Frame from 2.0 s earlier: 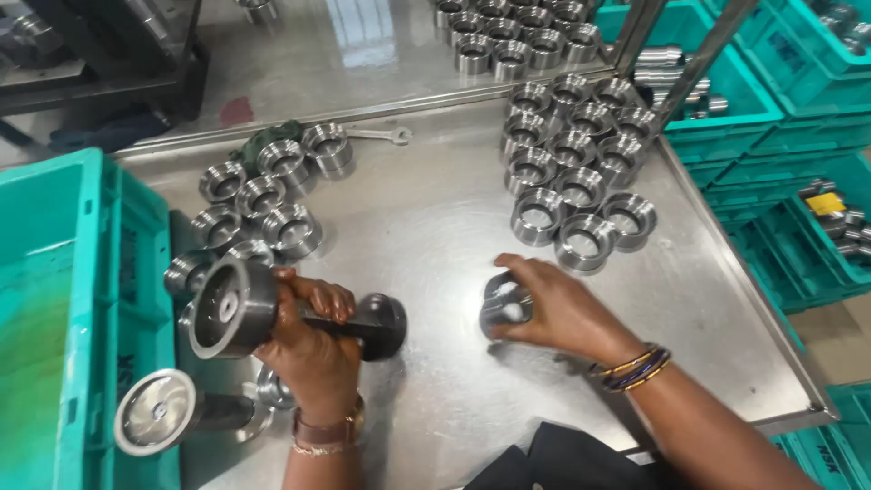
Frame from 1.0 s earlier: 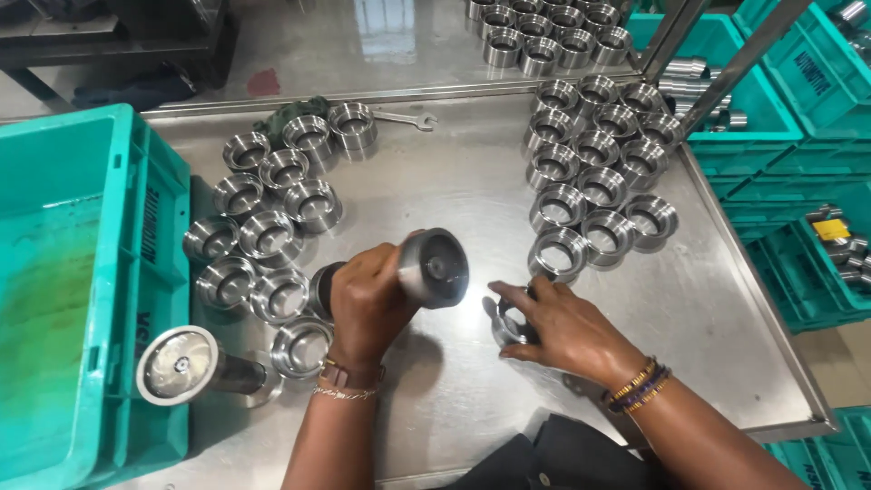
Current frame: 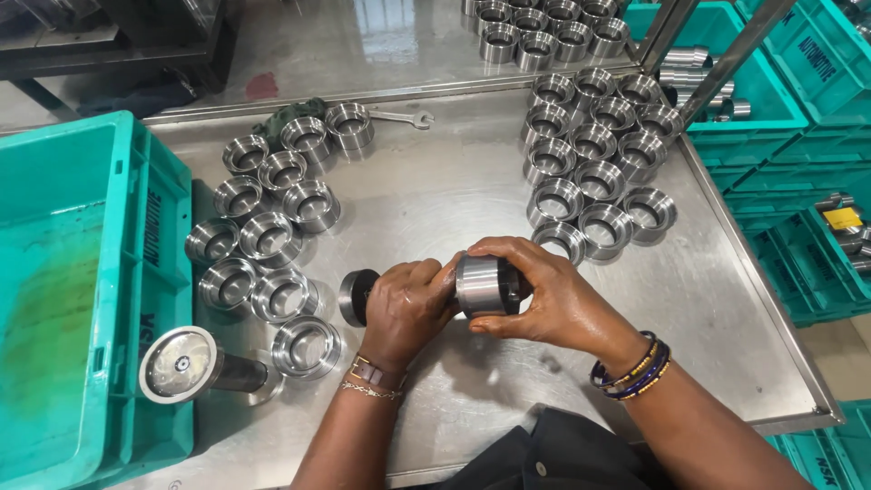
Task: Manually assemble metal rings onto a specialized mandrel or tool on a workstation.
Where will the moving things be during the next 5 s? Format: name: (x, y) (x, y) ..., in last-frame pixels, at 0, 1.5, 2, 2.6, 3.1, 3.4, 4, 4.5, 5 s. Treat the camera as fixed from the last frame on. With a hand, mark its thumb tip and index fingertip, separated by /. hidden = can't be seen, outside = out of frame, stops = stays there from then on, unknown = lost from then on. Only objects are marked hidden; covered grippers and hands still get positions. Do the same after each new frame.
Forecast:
double-ended metal plug gauge: (411, 291) (337, 289) (361, 300) (402, 293) (414, 299) (412, 300) (418, 302) (417, 306) (392, 286)
polished steel ring: (487, 286) (487, 241) (510, 177) stops
polished steel ring: (310, 206) (310, 206) (333, 206) (500, 312) (490, 294) (490, 297) (504, 302) (489, 308) (558, 252)
left hand: (467, 301)/(465, 255) (331, 258)/(324, 248) (382, 272)/(370, 257) (446, 286)/(444, 250) (458, 300)/(466, 256) (462, 301)/(466, 257) (466, 302)/(470, 260) (465, 304)/(469, 272) (419, 271)/(406, 254)
right hand: (473, 333)/(470, 256) (472, 268)/(476, 224) (360, 247)/(347, 215) (490, 338)/(482, 280) (489, 339)/(476, 261) (483, 342)/(473, 264) (495, 347)/(482, 267) (477, 351)/(467, 273) (528, 298)/(545, 211)

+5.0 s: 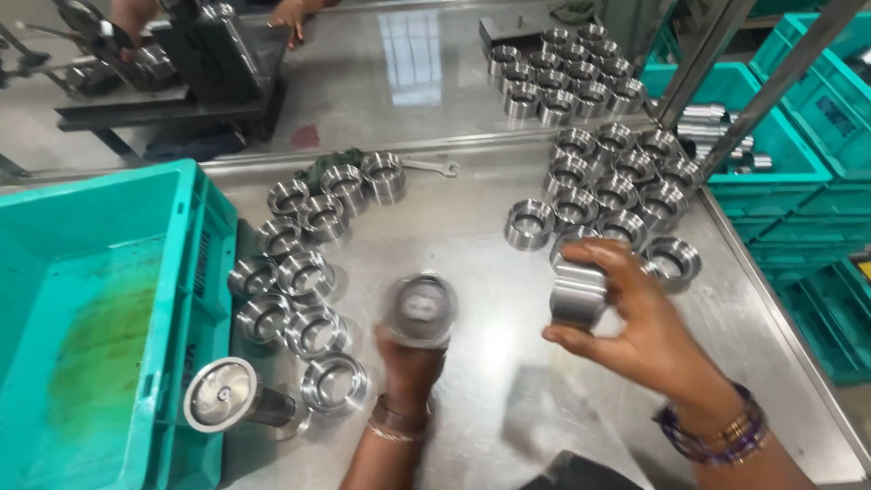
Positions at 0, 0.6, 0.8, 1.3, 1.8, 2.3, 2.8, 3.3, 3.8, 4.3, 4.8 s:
double-ended metal plug gauge: (418, 321) (393, 325) (385, 329) (376, 329) (402, 327) (418, 331) (437, 335) (440, 337) (395, 324) (393, 332) (377, 330)
polished steel ring: (578, 294) (489, 335) (488, 337) (537, 252) (532, 257) stops
polished steel ring: (382, 176) (382, 176) (382, 176) (382, 176) (383, 173) (503, 360) (534, 332) (513, 334) (534, 319) (493, 344) (525, 306)
left hand: (444, 308)/(432, 291) (332, 299)/(361, 295) (327, 305)/(355, 299) (388, 306)/(377, 292) (427, 316)/(416, 312) (464, 324)/(451, 304) (484, 329)/(485, 298) (489, 337)/(490, 301) (399, 301)/(398, 291) (334, 305)/(363, 309) (352, 297)/(360, 306)
right hand: (550, 337)/(565, 254) (475, 381)/(474, 308) (475, 382)/(473, 306) (504, 274)/(502, 238) (402, 223)/(401, 185) (491, 378)/(497, 333) (517, 370)/(503, 294) (498, 376)/(488, 301) (522, 354)/(511, 288) (473, 387)/(477, 313) (504, 337)/(503, 282)

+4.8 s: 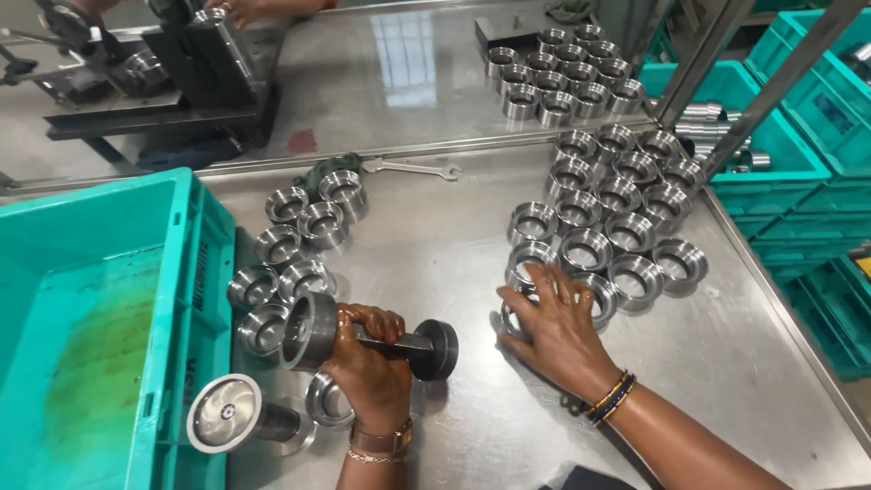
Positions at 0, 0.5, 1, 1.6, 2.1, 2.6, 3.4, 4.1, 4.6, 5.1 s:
double-ended metal plug gauge: (374, 342) (374, 338) (376, 332) (396, 328) (435, 344) (445, 352) (440, 341) (399, 345) (389, 348) (401, 351)
polished steel ring: (532, 225) (532, 225) (496, 158) (510, 165) stops
polished steel ring: (532, 263) (536, 224) (514, 188) (526, 194) stops
polished steel ring: (523, 313) (529, 265) (528, 222) (540, 228) stops
polished steel ring: (321, 225) (321, 225) (321, 225) (427, 267) (544, 328) (514, 341) (592, 320) (501, 354) (580, 317) (594, 304)
left hand: (348, 309)/(357, 319) (360, 307)/(361, 314) (376, 302)/(381, 318) (422, 318)/(416, 308) (477, 338)/(465, 317) (493, 353)/(491, 318) (470, 334)/(467, 312) (350, 316)/(371, 329) (376, 313)/(383, 331) (418, 328)/(411, 316)
right hand: (503, 344)/(501, 289) (493, 280)/(516, 237) (469, 222)/(491, 179) (434, 306)/(439, 278) (539, 367)/(527, 310) (521, 390)/(499, 313) (560, 372)/(557, 283) (485, 402)/(487, 324) (567, 356)/(579, 286) (374, 265)/(364, 202)

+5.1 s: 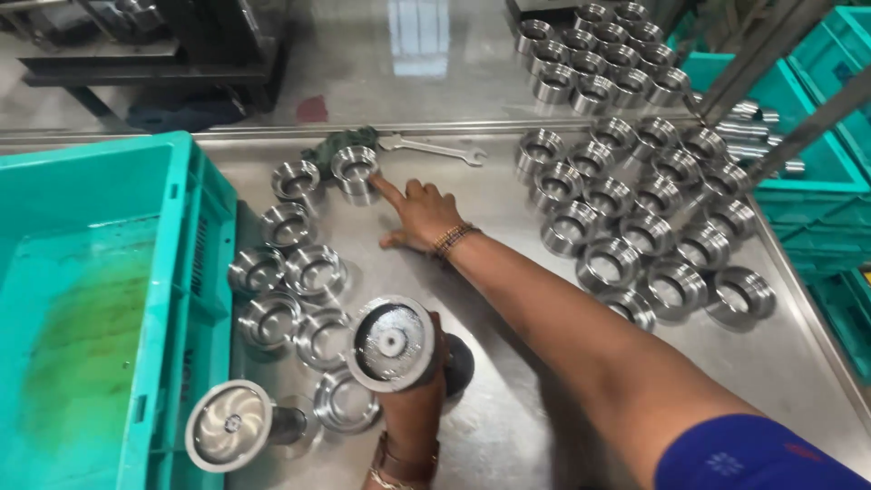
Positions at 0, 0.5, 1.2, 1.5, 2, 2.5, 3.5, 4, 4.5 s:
double-ended metal plug gauge: (415, 354) (413, 343) (467, 357) (469, 360) (470, 352) (429, 356) (390, 362) (379, 372) (467, 366)
polished steel ring: (357, 171) (482, 309) (595, 371) (569, 381) (653, 398) (549, 380) (702, 346) (696, 354) (696, 354)
polished steel ring: (347, 400) (347, 400) (347, 400) (347, 400) (347, 400) (347, 400) (347, 400) (430, 405) (589, 402)
left hand: (435, 329)/(429, 316) (450, 333)/(432, 316) (514, 353)/(509, 330) (520, 361)/(517, 332) (518, 348)/(508, 329) (374, 315)/(398, 337) (361, 332)/(374, 344) (386, 352)/(388, 353) (523, 371)/(514, 344)
right hand: (381, 248)/(374, 178) (489, 357)/(495, 292) (581, 415)/(563, 328) (556, 422)/(537, 336) (601, 430)/(619, 333) (532, 420)/(522, 334) (595, 376)/(613, 334) (459, 463)/(451, 409) (580, 433)/(567, 360)

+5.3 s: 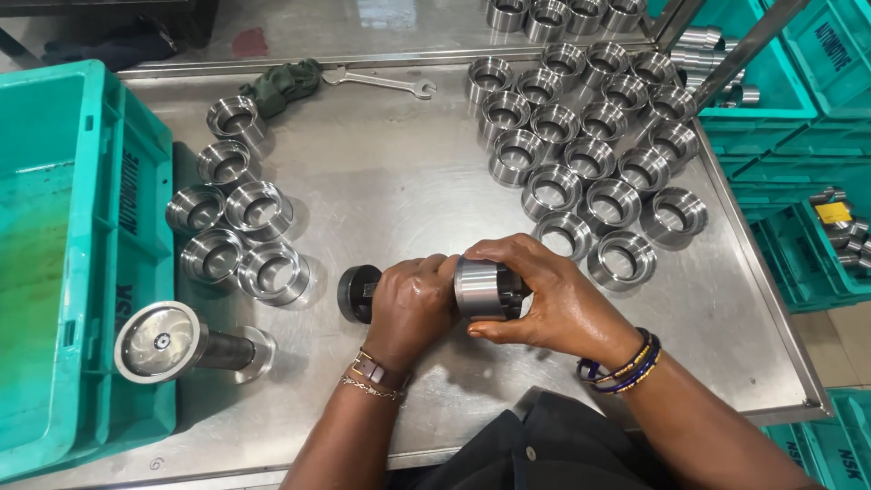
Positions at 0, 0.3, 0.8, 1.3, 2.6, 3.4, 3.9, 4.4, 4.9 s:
double-ended metal plug gauge: (414, 291) (426, 290) (423, 295) (421, 293) (434, 303) (432, 304) (433, 299) (433, 295) (429, 292)
polished steel ring: (487, 289) (500, 297) (481, 298) (498, 289) (511, 308) (510, 320) (503, 318) (506, 315) (506, 310)
left hand: (459, 290)/(456, 273) (473, 295)/(473, 270) (470, 292)/(469, 271) (465, 290)/(467, 272) (478, 305)/(474, 292) (476, 305)/(476, 295) (476, 301)/(476, 288) (473, 291)/(469, 284) (472, 290)/(467, 286)
right hand: (474, 334)/(472, 256) (491, 352)/(486, 264) (504, 357)/(487, 271) (487, 335)/(496, 253) (501, 355)/(510, 267) (499, 363)/(501, 287) (495, 360)/(504, 283) (492, 354)/(504, 278) (484, 346)/(497, 274)

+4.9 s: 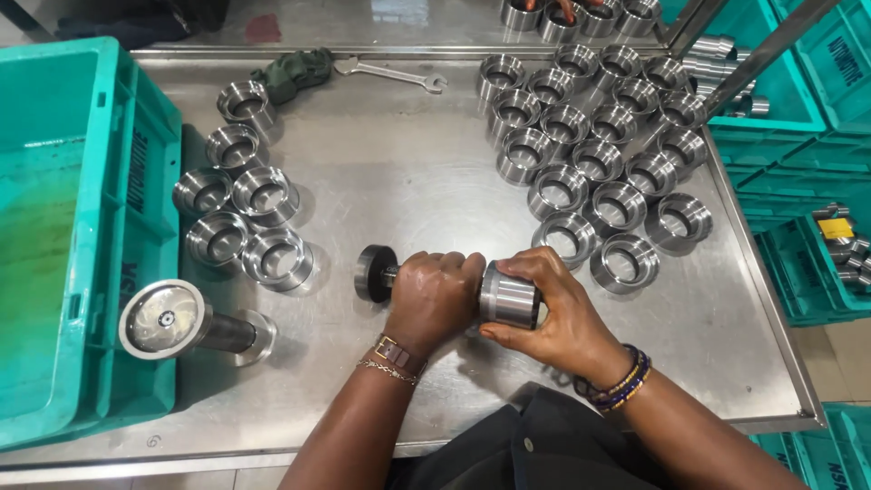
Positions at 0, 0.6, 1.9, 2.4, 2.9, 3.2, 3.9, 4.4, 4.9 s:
double-ended metal plug gauge: (433, 283) (432, 282) (431, 280) (439, 283) (435, 285) (437, 283) (448, 284) (443, 280) (399, 245)
polished steel ring: (513, 297) (509, 307) (511, 306) (519, 307) (514, 315) (512, 313) (528, 311) (555, 297) (545, 291)
left hand: (475, 284)/(470, 279) (473, 288)/(474, 279) (476, 296)/(472, 284) (473, 281)/(470, 282) (474, 296)/(475, 288) (478, 294)/(476, 287) (467, 284)/(468, 284) (464, 284)/(456, 277) (440, 234)/(422, 225)
right hand: (486, 337)/(501, 267) (533, 298)/(506, 265) (539, 344)/(512, 273) (495, 347)/(513, 274) (546, 325)/(532, 261) (540, 308)/(502, 271) (543, 325)/(527, 275) (533, 342)/(539, 268) (524, 327)/(533, 261)

